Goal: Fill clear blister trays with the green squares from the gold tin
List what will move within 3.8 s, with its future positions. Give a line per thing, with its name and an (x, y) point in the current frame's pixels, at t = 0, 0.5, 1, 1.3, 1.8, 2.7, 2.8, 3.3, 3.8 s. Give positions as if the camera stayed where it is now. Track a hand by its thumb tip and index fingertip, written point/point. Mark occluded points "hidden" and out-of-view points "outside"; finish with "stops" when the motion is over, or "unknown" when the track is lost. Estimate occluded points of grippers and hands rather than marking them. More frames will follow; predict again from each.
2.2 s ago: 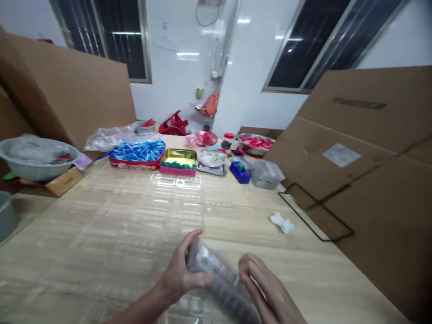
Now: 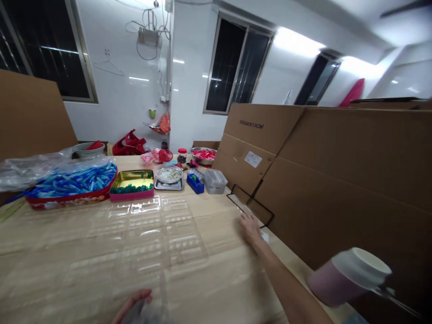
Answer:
single clear blister tray: hidden hidden hidden outside (189, 296) (195, 323) stops
right hand: (242, 222)/(236, 222) outside outside (221, 307)/(223, 323) (202, 273)/(207, 277) outside outside outside outside

